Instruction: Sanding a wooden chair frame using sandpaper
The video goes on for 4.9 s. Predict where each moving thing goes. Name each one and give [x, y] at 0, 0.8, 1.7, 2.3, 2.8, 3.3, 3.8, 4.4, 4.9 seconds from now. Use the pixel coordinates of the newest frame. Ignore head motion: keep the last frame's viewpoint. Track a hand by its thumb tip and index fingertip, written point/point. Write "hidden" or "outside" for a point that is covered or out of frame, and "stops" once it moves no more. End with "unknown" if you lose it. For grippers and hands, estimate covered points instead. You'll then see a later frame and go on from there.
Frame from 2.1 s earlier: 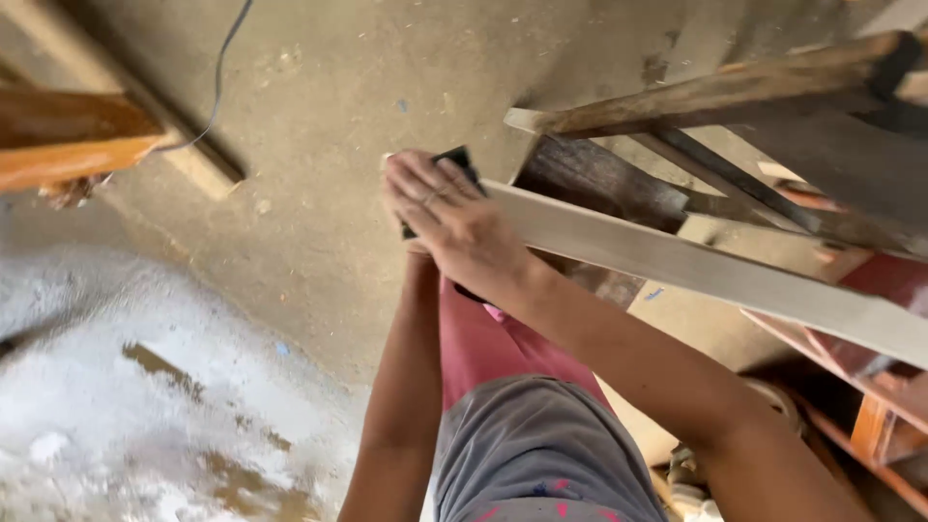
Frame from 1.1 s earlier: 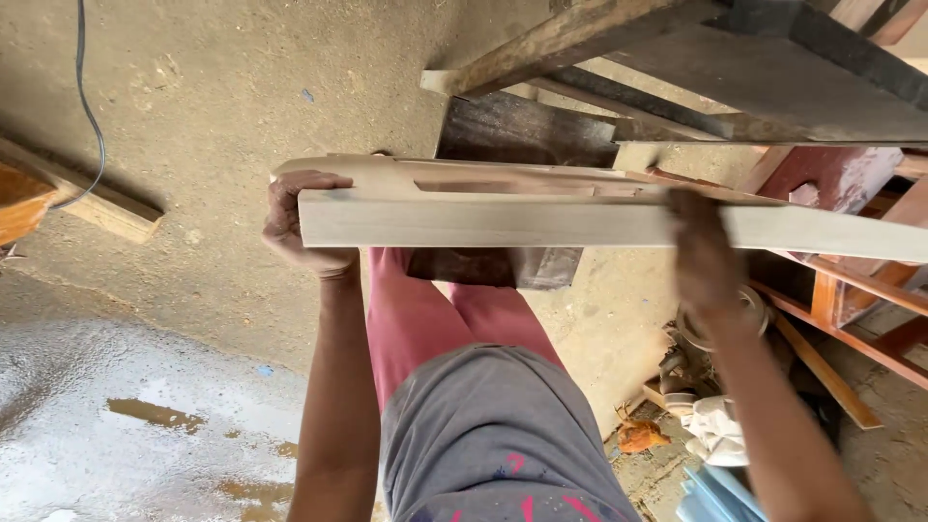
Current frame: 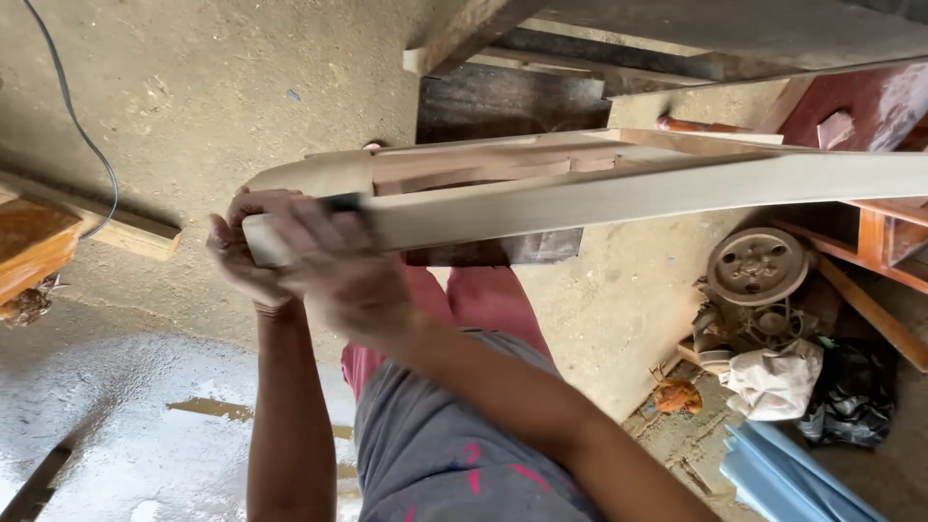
pale wooden chair back frame: [573, 191] [569, 193] [604, 189] [570, 197] [577, 186] [569, 188] [559, 191] [504, 203] [438, 217]
black sandpaper piece: [334, 215] [552, 193] [833, 184] [791, 204] [709, 199] [646, 190] [681, 188] [485, 214] [272, 262]
left hand: [213, 223]/[287, 211] [469, 258]/[462, 164] [475, 218]/[504, 196] [447, 223]/[455, 207] [503, 212]/[509, 182] [500, 212]/[502, 199] [495, 231]/[494, 204] [331, 268]/[281, 235] [131, 276]/[143, 296]
right hand: [366, 247]/[354, 206] [541, 220]/[541, 198] [809, 191]/[832, 168] [731, 230]/[748, 208] [681, 227]/[699, 205] [643, 198]/[639, 173] [668, 211]/[648, 195] [487, 219]/[494, 232] [268, 256]/[317, 270]

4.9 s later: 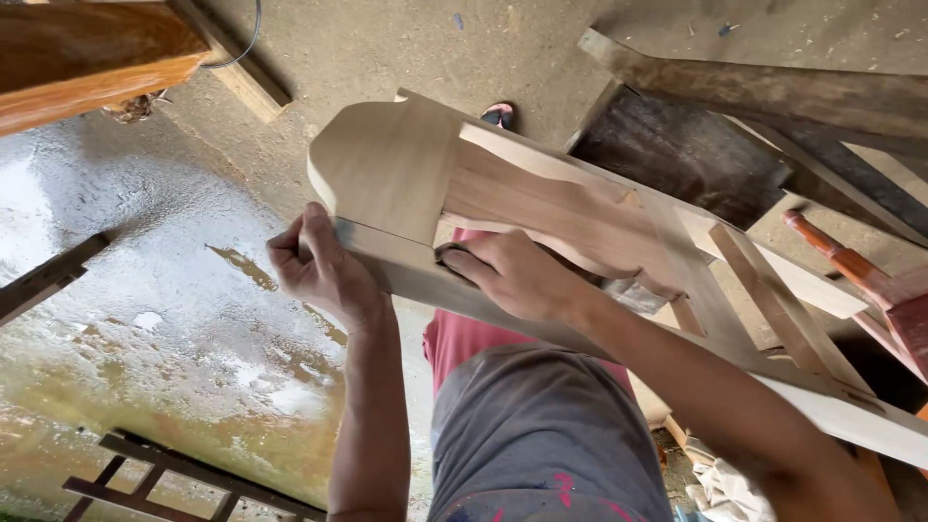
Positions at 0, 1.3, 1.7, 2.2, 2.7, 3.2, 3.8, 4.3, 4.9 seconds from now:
pale wooden chair back frame: [624, 290] [642, 294] [619, 297] [621, 306] [636, 311] [652, 312] [656, 312] [655, 314] [674, 333]
black sandpaper piece: [450, 258] [637, 328] [553, 294] [491, 275] [464, 245] [518, 251] [550, 248] [597, 266] [777, 349]
left hand: [316, 208]/[311, 224] [321, 214]/[322, 237] [320, 216]/[321, 236] [321, 212]/[323, 235] [325, 206]/[326, 227] [331, 191]/[329, 211] [346, 177]/[339, 203] [339, 168]/[338, 194] [318, 172]/[349, 187]
right hand: [451, 253]/[485, 284] [650, 338]/[622, 325] [558, 306]/[547, 308] [500, 288]/[496, 294] [465, 249]/[469, 271] [521, 254]/[512, 269] [573, 258]/[557, 269] [604, 265]/[585, 269] [780, 340]/[763, 333]

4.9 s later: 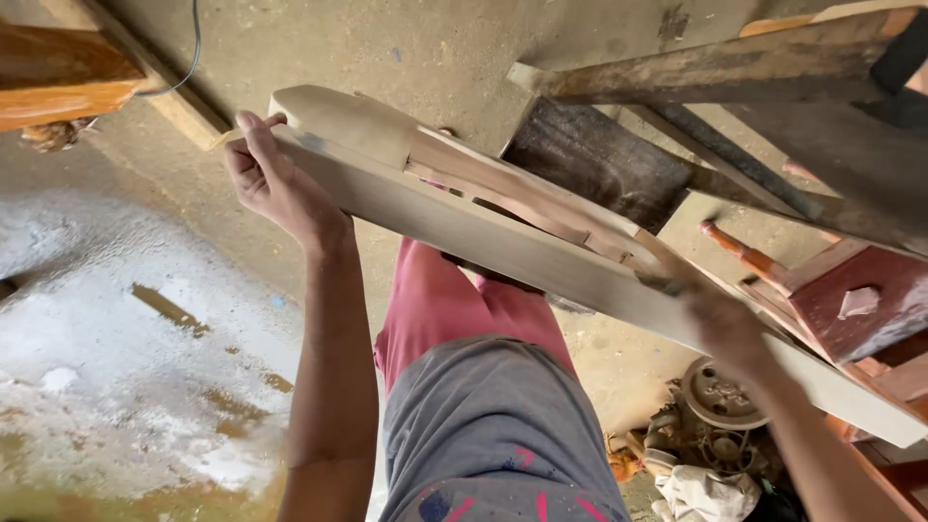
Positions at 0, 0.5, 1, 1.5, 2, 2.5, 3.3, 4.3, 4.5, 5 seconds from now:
pale wooden chair back frame: [587, 264] [579, 269] [575, 270] [623, 276] [661, 285] [620, 270] [635, 269] [645, 275] [644, 270] [648, 283]
black sandpaper piece: [687, 294] [253, 159] [405, 185] [758, 347] [755, 337] [661, 309] [717, 337] [901, 404] [826, 374] [857, 370]
left hand: [239, 121]/[274, 142] [203, 174]/[241, 120] [171, 180]/[264, 88] [269, 106]/[268, 89] [583, 296]/[640, 260] [579, 292]/[640, 267] [620, 304]/[670, 284] [635, 305]/[678, 281] [628, 299]/[674, 283] [618, 311]/[684, 288]
right hand: [687, 284]/[675, 283] [304, 181]/[273, 159] [380, 223]/[349, 210] [719, 356]/[747, 335] [745, 346]/[768, 328] [632, 315]/[663, 294] [691, 336]/[724, 320] [908, 407]/[880, 404] [830, 368]/[852, 355] [835, 368]/[863, 372]

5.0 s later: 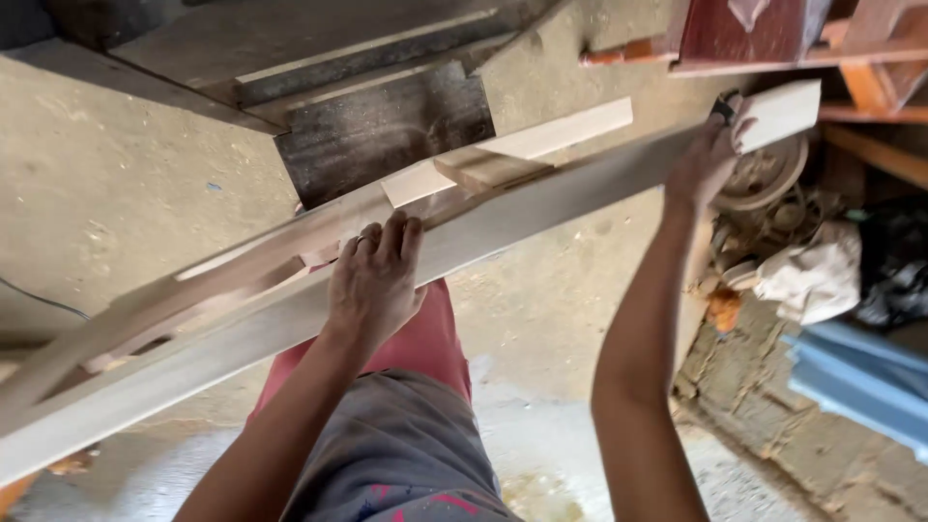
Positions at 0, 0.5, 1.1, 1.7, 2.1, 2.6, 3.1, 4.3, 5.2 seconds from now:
pale wooden chair back frame: [399, 246] [409, 246] [417, 221] [417, 221] [406, 228] [331, 243] [285, 261] [302, 335] [313, 286]
black sandpaper piece: [728, 109] [573, 217] [652, 158] [729, 122] [561, 162] [621, 118] [282, 265] [295, 373] [18, 427]
left hand: [413, 284]/[417, 229] [412, 291]/[424, 232] [400, 273]/[410, 206] [399, 269]/[413, 206] [405, 262]/[412, 203] [147, 277]/[172, 282] [143, 292]/[178, 296] [302, 406]/[267, 410] [66, 399]/[39, 420]
right hand: [706, 126]/[735, 105] [571, 222]/[554, 212] [650, 161]/[665, 153] [713, 134]/[717, 129] [564, 186]/[568, 199] [620, 148]/[591, 151] [303, 278]/[262, 302] [322, 340]/[278, 344] [393, 303]/[345, 240]

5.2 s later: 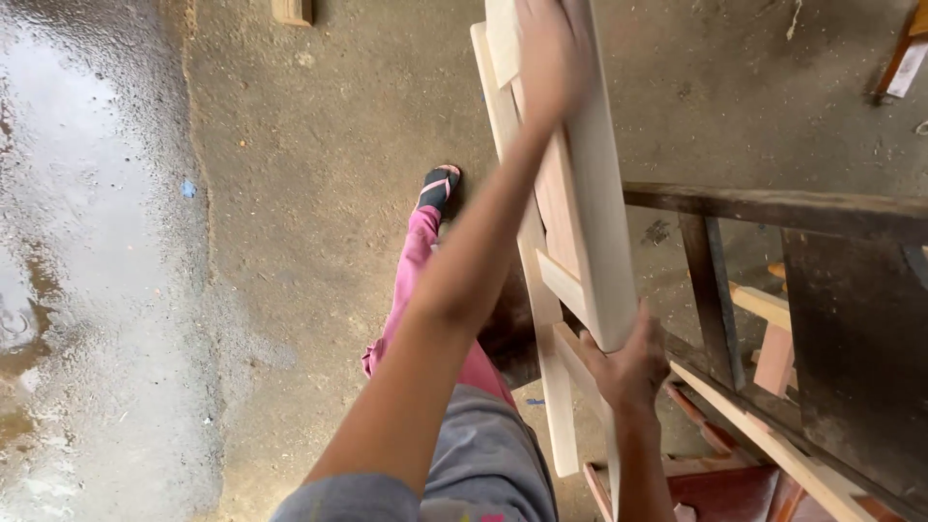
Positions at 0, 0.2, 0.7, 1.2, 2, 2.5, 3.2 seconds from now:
pale wooden chair back frame: [587, 261] [593, 255] [591, 254] [589, 251] [582, 261] [565, 261] [563, 264]
black sandpaper piece: [554, 36] [595, 195] [576, 39] [600, 98] [638, 187] hidden hidden
left hand: [586, 89]/[542, 46] [618, 222]/[601, 167] [604, 69]/[576, 7] [602, 17]/outside [627, 206]/[672, 171] unknown
right hand: [585, 335]/[648, 298] [584, 329]/[646, 298] [587, 335]/[650, 299] [579, 337]/[639, 302] [565, 438]/[624, 435] [557, 439]/[612, 437] [564, 432]/[619, 430]

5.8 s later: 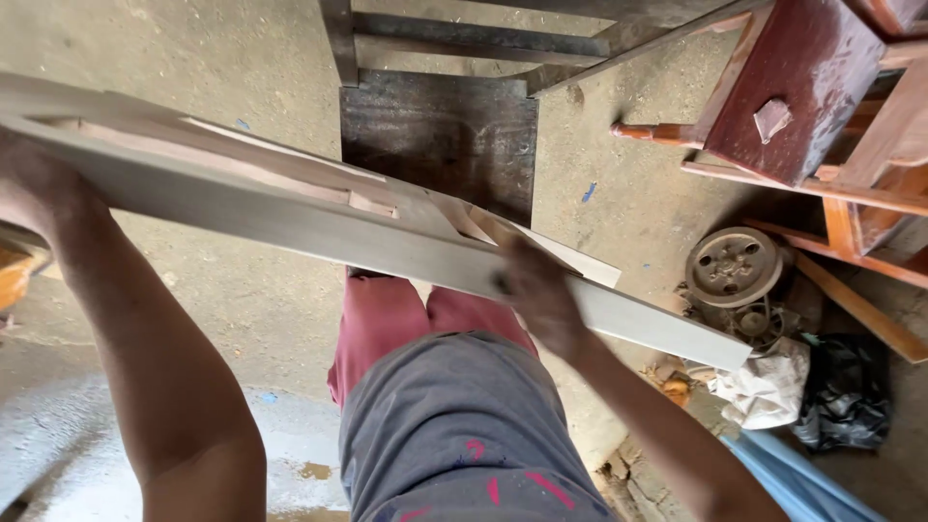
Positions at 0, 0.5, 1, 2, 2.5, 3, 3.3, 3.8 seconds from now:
pale wooden chair back frame: hidden [418, 238] [415, 246] [367, 250] [269, 289] [366, 250] [353, 230] [351, 242]
black sandpaper piece: [508, 258] [568, 235] [502, 247] [345, 237] [225, 297] [290, 235] [222, 223] [144, 205]
right hand: [489, 297]/[497, 253] [571, 253]/[563, 227] [512, 260]/[499, 244] [366, 257]/[357, 233] [217, 280]/[248, 269] [383, 274]/[371, 211] [380, 272]/[384, 202] [391, 281]/[385, 235]

